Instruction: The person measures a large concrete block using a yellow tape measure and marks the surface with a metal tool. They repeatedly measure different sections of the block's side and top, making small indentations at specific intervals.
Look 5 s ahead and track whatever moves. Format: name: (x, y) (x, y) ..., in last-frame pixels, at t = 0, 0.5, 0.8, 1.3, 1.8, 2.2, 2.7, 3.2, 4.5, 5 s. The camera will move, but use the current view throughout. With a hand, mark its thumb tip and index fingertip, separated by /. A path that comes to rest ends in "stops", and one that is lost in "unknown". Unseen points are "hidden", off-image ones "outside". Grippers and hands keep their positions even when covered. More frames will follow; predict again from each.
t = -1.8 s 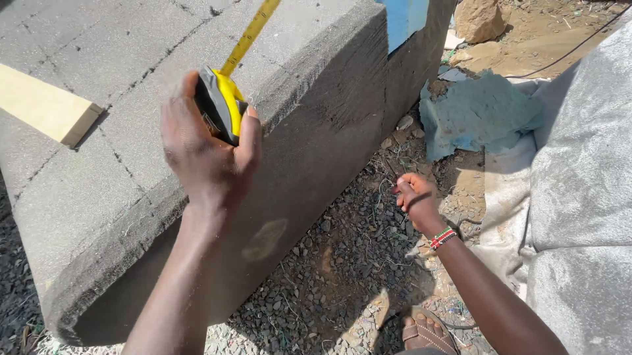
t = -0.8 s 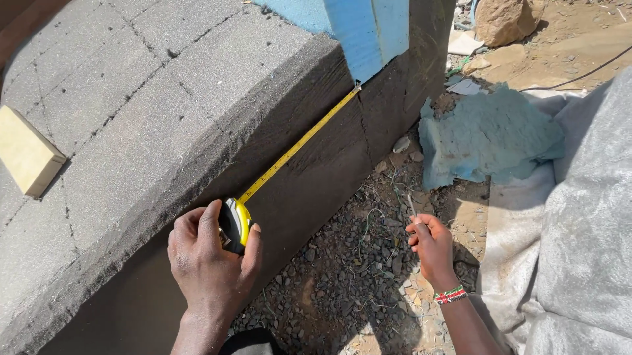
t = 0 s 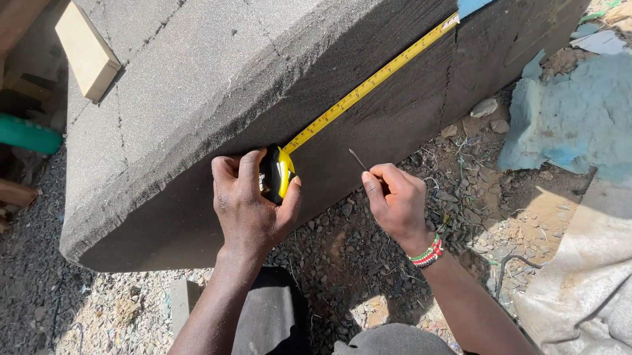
yellow tape measure: (276, 174) (275, 173) (275, 172) (263, 177) (154, 94) (161, 94) (162, 91) (164, 91) (325, 219) (315, 215)
metal nail: (360, 163) (340, 139) (339, 138) (341, 150) (276, 64) (292, 84) (295, 92) (309, 99) (449, 204) (437, 213)
left hand: (293, 180)/(264, 150) (293, 179)/(262, 150) (293, 178)/(263, 149) (282, 187)/(253, 149) (165, 91)/(140, 81) (177, 95)/(146, 85) (180, 92)/(145, 84) (182, 93)/(145, 86) (336, 229)/(319, 199) (325, 223)/(307, 196)
right hand: (366, 170)/(368, 181) (348, 147)/(353, 160) (349, 151)/(358, 165) (351, 161)/(355, 171) (288, 77)/(311, 101) (306, 96)/(325, 120) (310, 103)/(325, 124) (321, 113)/(333, 131) (452, 214)/(450, 224) (437, 218)/(438, 228)

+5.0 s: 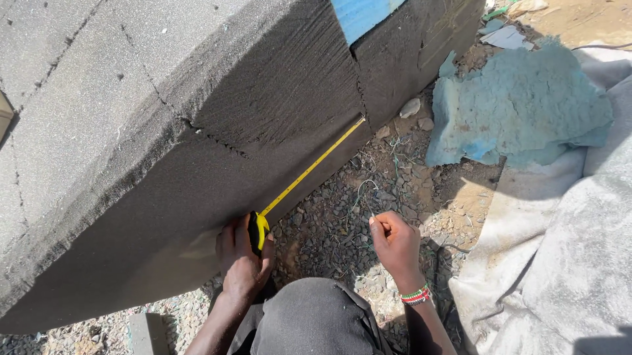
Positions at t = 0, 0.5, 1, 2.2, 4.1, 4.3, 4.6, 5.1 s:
yellow tape measure: (258, 232) (260, 225) (259, 220) (260, 217) hidden (59, 219) (296, 226) (287, 224)
metal nail: (372, 214) (362, 218) (316, 195) (299, 181) (302, 206) (319, 226) hidden hidden
left hand: (268, 238)/(247, 214) (272, 227)/(249, 208) (270, 224)/(248, 204) (271, 220)/(248, 200) unknown
right hand: (373, 220)/(375, 229) (364, 225)/(365, 232) (324, 215)/(323, 213) (301, 188)/(301, 186) (308, 211)/(305, 209) (321, 243)/(323, 239) (345, 248)/(346, 245) (337, 241)/(338, 239)

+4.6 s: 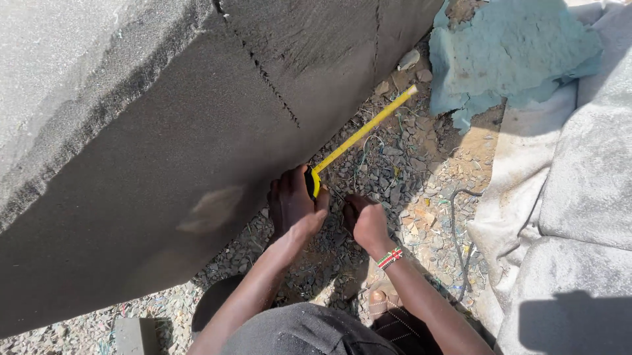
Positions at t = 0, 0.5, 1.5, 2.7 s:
yellow tape measure: (312, 182) (296, 186) stops
left hand: (322, 190)/(306, 167) (307, 191)/(288, 173) stops
right hand: (352, 213)/(351, 211) (346, 204)/(345, 203) (326, 174)/(330, 173) (326, 162)/(320, 163)

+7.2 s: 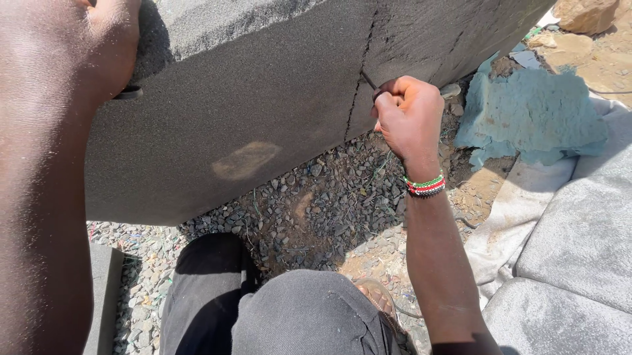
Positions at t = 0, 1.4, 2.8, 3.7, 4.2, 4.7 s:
yellow tape measure: hidden outside outside (77, 101) outside outside
metal nail: (369, 81) (380, 13) hidden outside outside outside
left hand: outside/(87, 29) outside/(77, 19) outside (108, 115)/(53, 48) outside outside
right hand: (385, 99)/(374, 102) (386, 32)/(383, 47) unknown

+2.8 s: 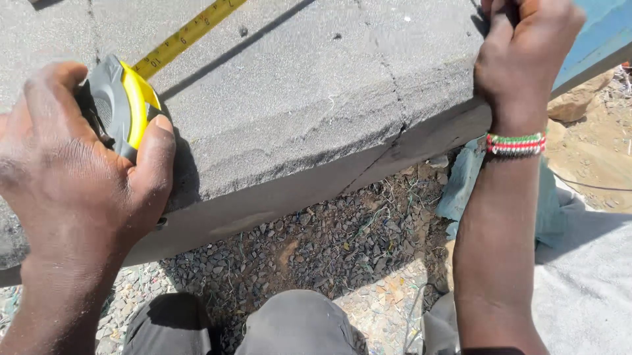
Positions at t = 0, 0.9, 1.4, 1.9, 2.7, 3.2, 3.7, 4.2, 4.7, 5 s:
yellow tape measure: (118, 106) (125, 241) (102, 74) (116, 34) (128, 22) (136, 20) (142, 17) (146, 20) (138, 49) (210, 305)
metal nail: hidden outside outside (445, 32) outside outside outside outside outside outside
left hand: (154, 119)/(78, 75) (152, 254)/(108, 188) (142, 82)/(79, 65) (153, 54)/(70, 26) (167, 51)/outside (171, 39)/(85, 5) (177, 34)/outside (180, 36)/outside (175, 76)/(117, 34) (230, 323)/(207, 267)

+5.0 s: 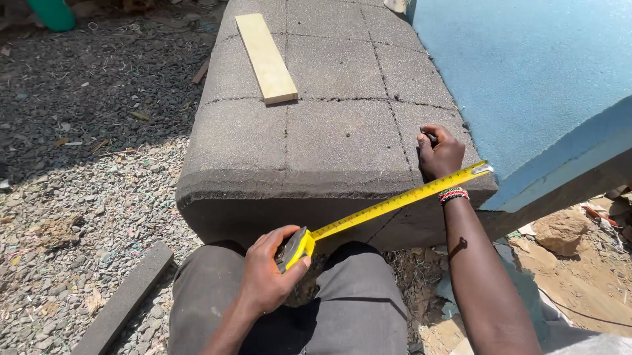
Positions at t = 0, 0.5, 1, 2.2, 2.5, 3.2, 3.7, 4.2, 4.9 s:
yellow tape measure: (296, 248) (281, 296) (278, 226) (256, 249) (243, 239) (266, 238) stops
metal nail: (427, 135) (428, 141) (439, 149) (442, 161) (454, 176) (413, 225) (409, 224) (380, 243) (281, 241)
left hand: (305, 258)/(299, 231) (290, 309)/(285, 273) (276, 242)/(283, 208) (259, 263)/(262, 234) (251, 246)/(246, 221) (271, 246)/(266, 222) (275, 243)/(269, 222) stops
right hand: (421, 133)/(422, 129) (425, 145)/(427, 136) (428, 148)/(437, 135) (427, 169)/(438, 162) (434, 173)/(453, 171) (403, 220)/(416, 217) (407, 225)/(413, 218) (371, 249)/(376, 247) (285, 253)/(288, 255)

